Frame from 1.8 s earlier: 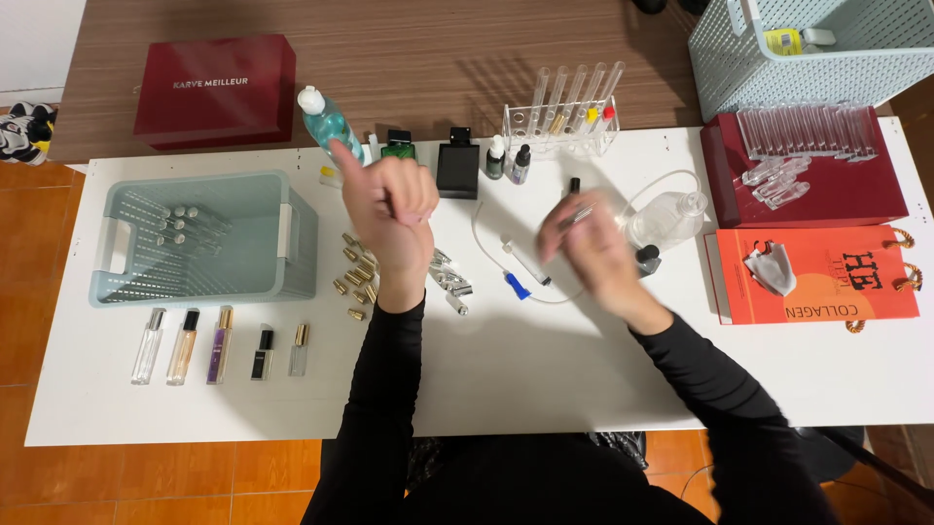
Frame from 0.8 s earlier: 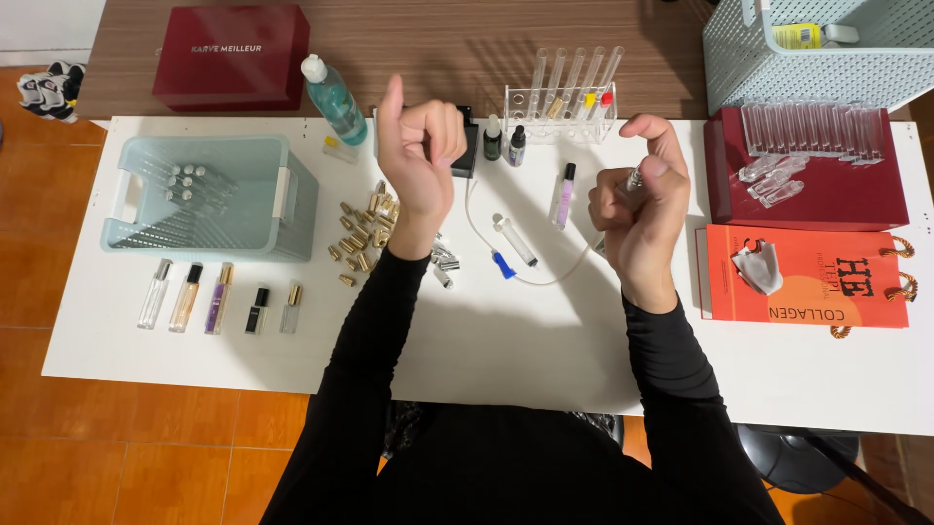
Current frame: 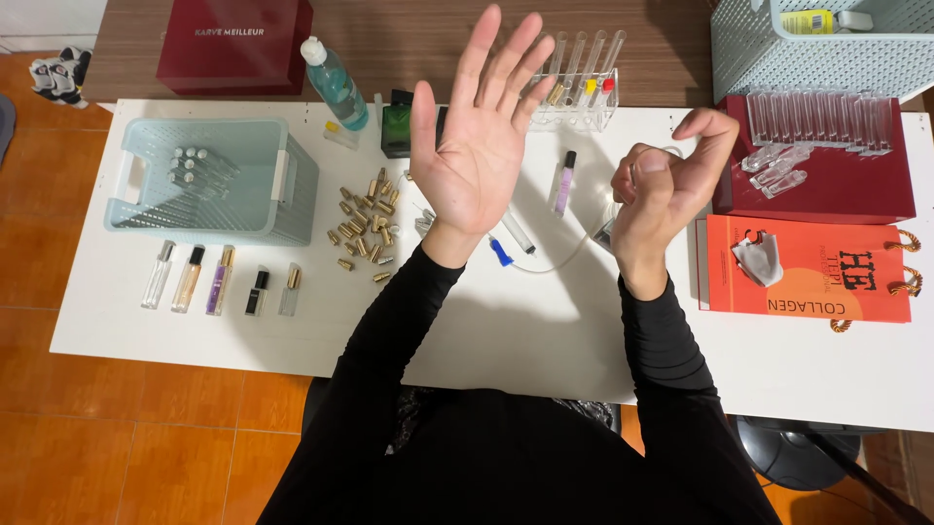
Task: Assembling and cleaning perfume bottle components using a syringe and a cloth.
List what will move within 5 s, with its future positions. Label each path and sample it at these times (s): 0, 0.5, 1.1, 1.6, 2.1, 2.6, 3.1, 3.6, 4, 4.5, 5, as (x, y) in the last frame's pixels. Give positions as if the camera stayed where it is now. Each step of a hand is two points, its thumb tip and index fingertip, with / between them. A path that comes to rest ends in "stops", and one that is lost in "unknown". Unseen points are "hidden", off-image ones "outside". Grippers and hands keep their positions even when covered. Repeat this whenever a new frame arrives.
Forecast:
small clear glass perfume bottle: (633, 174) hidden hidden hidden hidden hidden (578, 243) (631, 182) (532, 206) (424, 197) (510, 241)
silver metal bottle cap: (445, 252) (445, 252) (445, 252) (445, 252) (445, 252) (445, 252) (445, 252) (445, 252) (447, 254) (448, 256) (533, 226)
left hand: (414, 85)/(495, 13) (554, 129)/(501, 153) (522, 139)/(523, 145) (548, 107)/(550, 140) (421, 77)/(513, 44) (545, 147)/(505, 169) (547, 161)/(522, 178) (470, 141)/(480, 182) (527, 251)/(513, 204) (419, 202)/(425, 185) (509, 252)/(512, 235)
right hand: (651, 152)/(680, 141) (699, 144)/(722, 153) (660, 172)/(699, 169) (653, 160)/(690, 158) (653, 140)/(680, 152) (630, 181)/(657, 186) (567, 232)/(602, 226) (633, 164)/(656, 165) (547, 196)/(561, 177) (472, 279)/(468, 260) (540, 245)/(547, 234)

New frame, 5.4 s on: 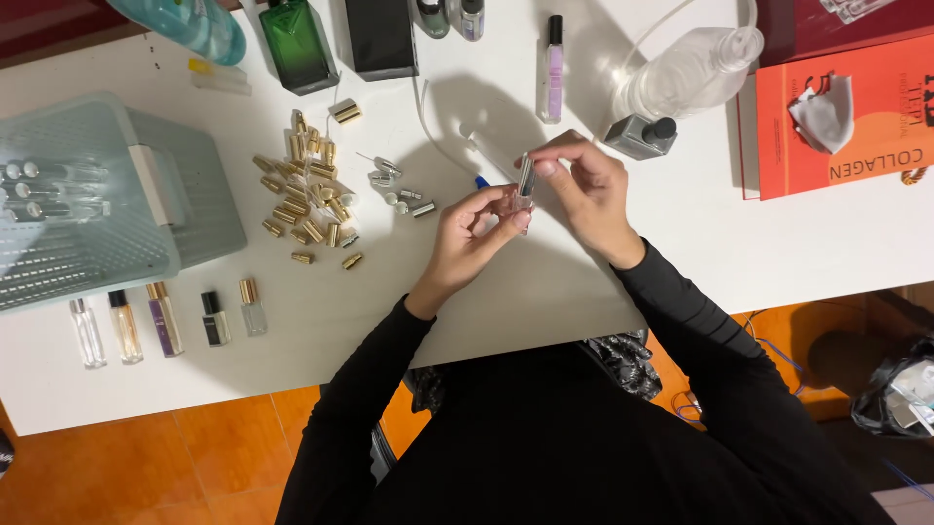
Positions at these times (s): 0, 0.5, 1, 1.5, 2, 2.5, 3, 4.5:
small clear glass perfume bottle: (521, 204) (510, 201) (504, 204) (488, 183) (489, 176) (494, 181) (487, 196) (500, 204)
silver metal bottle cap: (527, 175) (510, 172) (508, 183) (485, 161) (486, 158) (490, 167) (479, 186) (503, 185)
white cleaning cloth: (823, 114) (823, 114) (823, 114) (823, 114) (830, 117) (777, 182) (517, 163) (525, 147)
left hand: (523, 220)/(527, 193) (510, 214)/(517, 187) (506, 226)/(495, 163) (492, 198)/(468, 134) (490, 195)/(473, 128) (496, 201)/(470, 130) (487, 217)/(483, 165) (502, 224)/(496, 179)
right hand: (546, 167)/(539, 156) (504, 233)/(511, 150) (495, 238)/(507, 159) (596, 224)/(618, 216) (867, 91)/(880, 102) (837, 171)/(827, 157) (550, 154)/(531, 145) (551, 162)/(532, 140)

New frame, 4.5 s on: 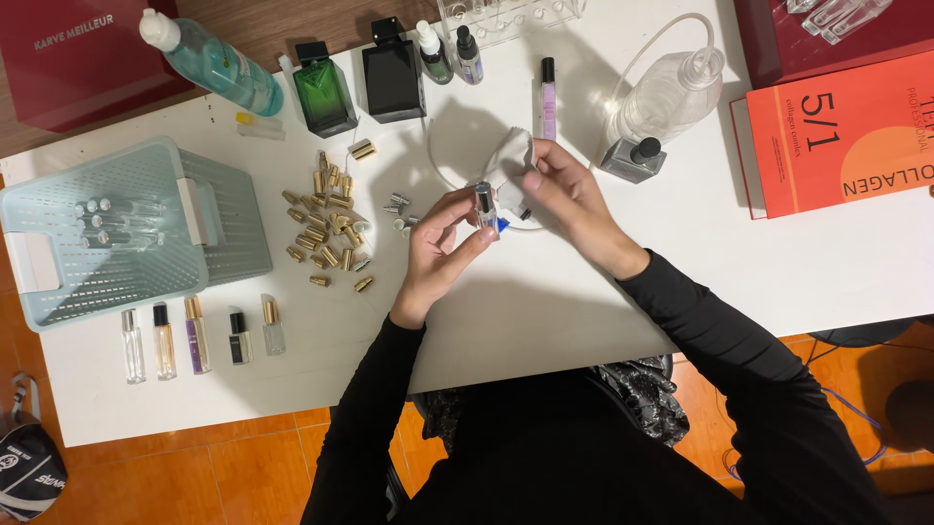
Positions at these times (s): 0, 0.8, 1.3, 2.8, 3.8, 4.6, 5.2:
small clear glass perfume bottle: (487, 217) (464, 196) (489, 215) (504, 239) (498, 241) (484, 225) (489, 232)
silver metal bottle cap: (485, 197) (453, 171) (490, 187) (494, 209) (488, 214) (470, 200) (483, 206)
white cleaning cloth: (509, 165) (486, 191) (495, 206) (518, 234) (512, 236) (508, 217) (499, 231)
left hand: (490, 236)/(483, 194) (469, 215)/(449, 176) (500, 241)/(463, 172) (514, 253)/(481, 193) (507, 259)/(482, 193) (496, 242)/(462, 182) (490, 248)/(474, 188)
right hand: (531, 176)/(514, 158) (526, 189)/(493, 189) (497, 228)/(484, 190) (507, 225)/(520, 244) (506, 226)/(500, 235) (529, 212)/(511, 227) (492, 244)/(479, 226)

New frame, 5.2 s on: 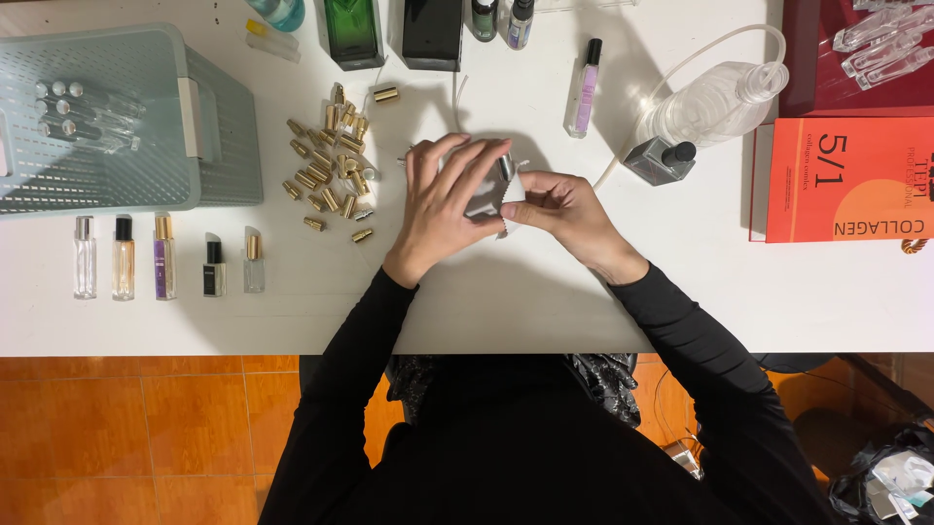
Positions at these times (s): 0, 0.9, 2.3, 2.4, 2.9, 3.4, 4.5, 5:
white cleaning cloth: (514, 197) (520, 208) (507, 219) (510, 214) (507, 214) (508, 217) (509, 209) (515, 203)
right hand: (508, 210)/(496, 188) (522, 202)/(509, 210) (513, 204)/(521, 204) (516, 192)/(526, 208) (517, 198)/(514, 203) (512, 193)/(521, 210) (506, 216)/(496, 199) (512, 225)/(499, 201)

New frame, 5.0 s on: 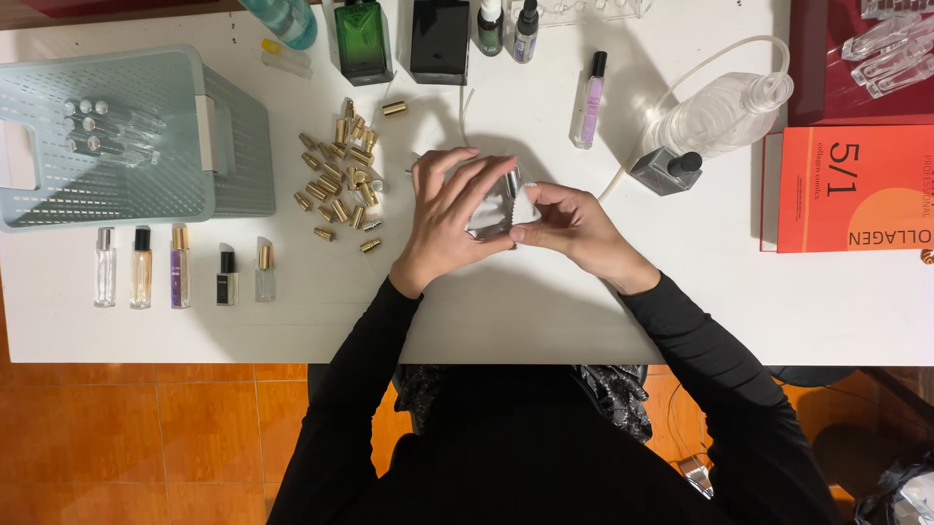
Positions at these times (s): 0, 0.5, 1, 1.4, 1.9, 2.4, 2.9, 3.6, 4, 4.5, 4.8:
white cleaning cloth: (521, 210) (528, 229) (527, 210) (523, 222) (526, 235) (526, 224) (521, 220) (522, 225) (518, 223) (516, 224) (514, 230)
left hand: (518, 232)/(510, 163) (524, 254)/(530, 179) (524, 244)/(517, 162) (521, 245)/(517, 166) (536, 255)/(526, 168) (529, 247)/(521, 175) (530, 246)/(523, 174) (523, 243)/(527, 169) (527, 233)/(517, 168) (519, 225)/(512, 171) (516, 220)/(508, 168)
right hand: (518, 232)/(505, 208) (525, 200)/(516, 206) (559, 169)/(531, 188) (538, 203)/(522, 193) (543, 200)/(525, 202) (541, 193)/(525, 204) (539, 191)/(525, 208) (532, 200)/(521, 197) (530, 200)/(513, 205) (525, 207)/(515, 217) (515, 223)/(506, 214)

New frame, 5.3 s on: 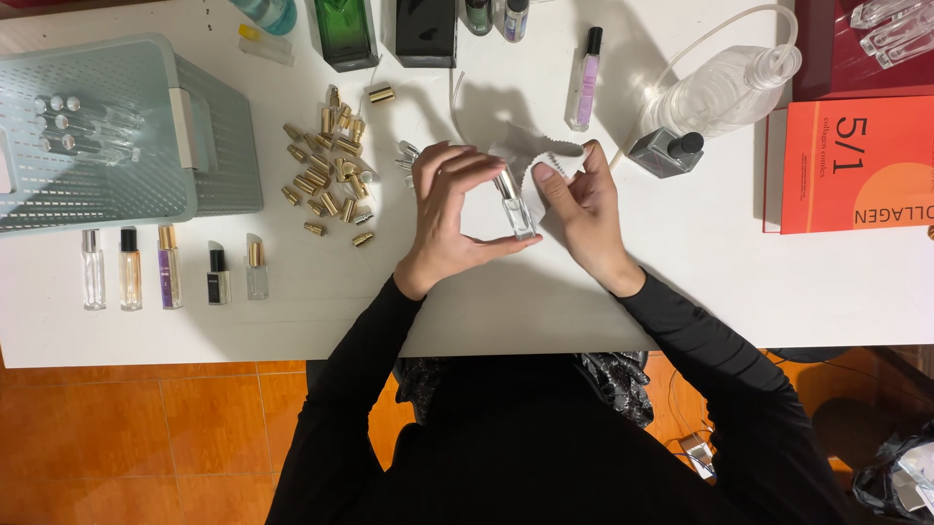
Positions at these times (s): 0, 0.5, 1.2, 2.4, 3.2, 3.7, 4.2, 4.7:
small clear glass perfume bottle: (518, 216) (514, 210) (505, 194) (518, 215) stops
silver metal bottle cap: (505, 184) (503, 174) (490, 161) (518, 185) stops
white cleaning cloth: (543, 168) (537, 173) (519, 188) (510, 213) (506, 214) (505, 212) (503, 212) (508, 205)
left hand: (536, 230)/(495, 163) (534, 236)/(495, 157) (527, 220)/(479, 145) (528, 240)/(515, 169) (532, 239)/(508, 162) (530, 239)/(512, 161) (528, 238)/(511, 164) (533, 245)/(519, 170)
right hand: (545, 171)/(555, 158) (543, 182)/(536, 187) (551, 191)/(525, 197) (524, 214)/(508, 202) (523, 214)/(507, 199) (521, 211)/(506, 198) stops

